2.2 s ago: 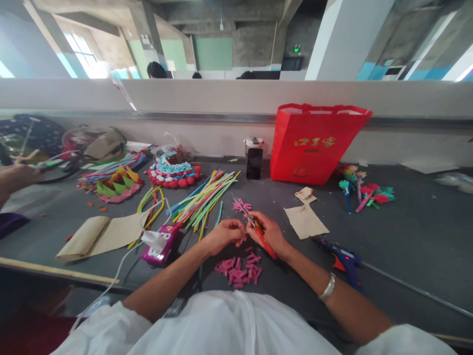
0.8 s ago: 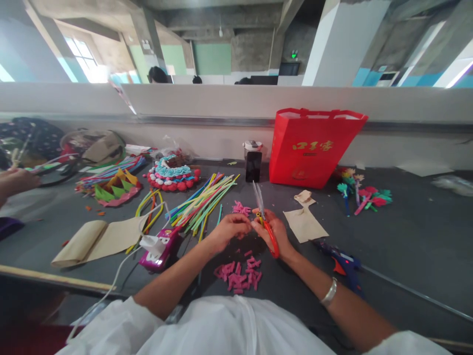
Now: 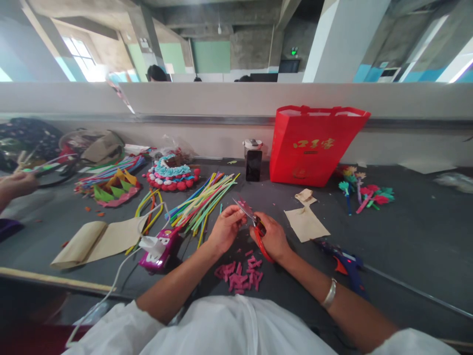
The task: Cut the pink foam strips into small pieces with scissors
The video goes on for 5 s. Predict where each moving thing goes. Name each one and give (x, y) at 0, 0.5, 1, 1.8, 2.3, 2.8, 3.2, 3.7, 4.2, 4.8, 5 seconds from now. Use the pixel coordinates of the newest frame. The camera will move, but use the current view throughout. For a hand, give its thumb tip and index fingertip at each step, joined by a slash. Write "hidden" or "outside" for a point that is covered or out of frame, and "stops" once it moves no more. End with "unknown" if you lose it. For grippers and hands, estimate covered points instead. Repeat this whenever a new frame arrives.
red-handled scissors: (254, 224) (254, 224) (255, 224) (254, 224) (256, 224) (263, 220) (263, 220) (263, 220) (263, 220) (263, 220) (252, 226)
small pink strip piece: hidden hidden hidden hidden hidden hidden hidden hidden (250, 221) (245, 216) (241, 213)
left hand: (244, 213)/(241, 212) (243, 214)/(241, 213) (243, 213)/(241, 212) (242, 212)/(240, 212) (240, 211)/(240, 211) (248, 220)/(247, 223) (250, 225)/(252, 230) (253, 228)/(255, 230) (251, 223)/(251, 226) (247, 219)/(246, 220) (240, 211)/(239, 212)

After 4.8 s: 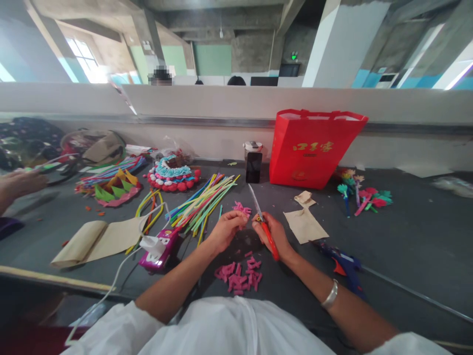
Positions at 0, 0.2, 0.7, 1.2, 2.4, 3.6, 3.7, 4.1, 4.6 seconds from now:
red-handled scissors: (262, 221) (252, 227) stops
left hand: (247, 220)/(246, 221) (240, 212)/(239, 213) (240, 212)/(238, 213) (242, 214)/(241, 217) stops

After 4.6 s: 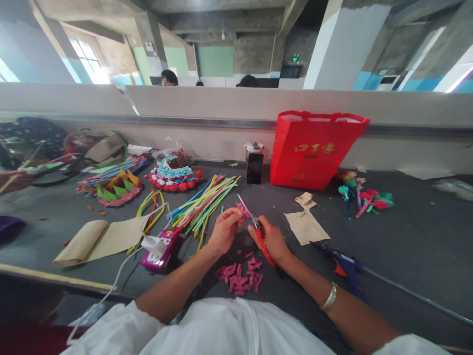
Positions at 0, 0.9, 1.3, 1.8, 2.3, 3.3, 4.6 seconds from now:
red-handled scissors: (256, 227) (265, 221) (266, 220) (265, 222) (256, 226) (252, 228) (267, 219)
small pink strip piece: hidden hidden (246, 215) (253, 228) (244, 213) (241, 215) (237, 207)
left hand: (243, 214)/(242, 217) (252, 228)/(253, 231) (246, 219)/(246, 222) (252, 229)/(252, 230) (242, 214)/(241, 217) (239, 212)/(239, 214) (237, 211)/(237, 206)
right hand: (251, 227)/(255, 229) (256, 223)/(255, 227) (257, 222)/(257, 227) (255, 227)/(256, 229) (250, 230)/(253, 225) (249, 231)/(253, 227) (259, 217)/(261, 222)

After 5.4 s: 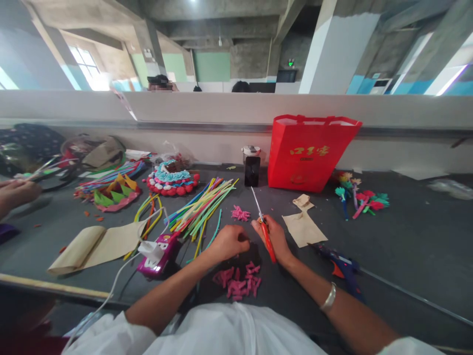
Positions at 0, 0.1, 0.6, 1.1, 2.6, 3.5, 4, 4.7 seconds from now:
red-handled scissors: (262, 222) (261, 222) (259, 227) (261, 225) hidden (252, 233) stops
small pink strip piece: hidden (245, 220) (241, 219) (250, 226) (252, 227) (238, 215) stops
left hand: (248, 244)/(248, 245) (245, 226)/(246, 229) (243, 220)/(239, 219) (252, 229)/(249, 226) (252, 232)/(252, 232) (238, 215)/(237, 218) stops

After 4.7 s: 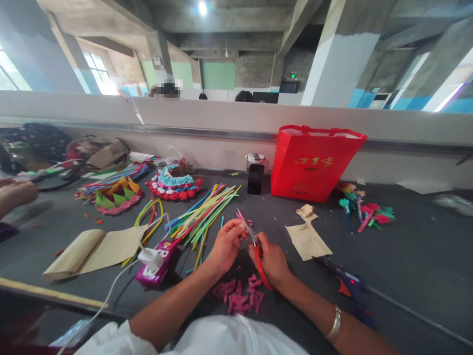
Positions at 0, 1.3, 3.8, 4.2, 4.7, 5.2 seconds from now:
small pink strip piece: hidden hidden (254, 239) (242, 222) stops
left hand: (245, 226)/(245, 227) (244, 226)/(244, 226) (255, 242)/(254, 243) (241, 223)/(240, 225) stops

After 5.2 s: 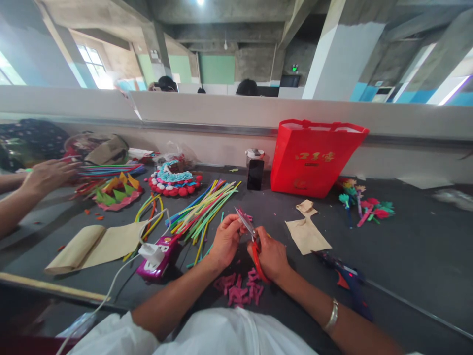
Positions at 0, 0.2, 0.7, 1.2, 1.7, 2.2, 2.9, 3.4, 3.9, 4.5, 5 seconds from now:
red-handled scissors: (253, 239) (253, 238) (252, 238) (254, 239) (266, 231) (269, 231) (273, 229) (255, 238) stops
small pink strip piece: hidden hidden hidden hidden hidden hidden (251, 228) (242, 217) stops
left hand: (243, 221)/(242, 221) (243, 221)/(241, 222) (240, 219)/(239, 219) (242, 221)/(241, 222) (246, 225)/(243, 230) (254, 237)/(255, 240) (251, 231)/(251, 233) (241, 220)/(241, 220) stops
right hand: (254, 242)/(254, 237) (254, 243)/(255, 240) (251, 243)/(253, 238) (253, 242)/(254, 242) (257, 233)/(256, 233) (257, 233)/(257, 236) (262, 228)/(261, 233) (250, 241)/(254, 232) stops

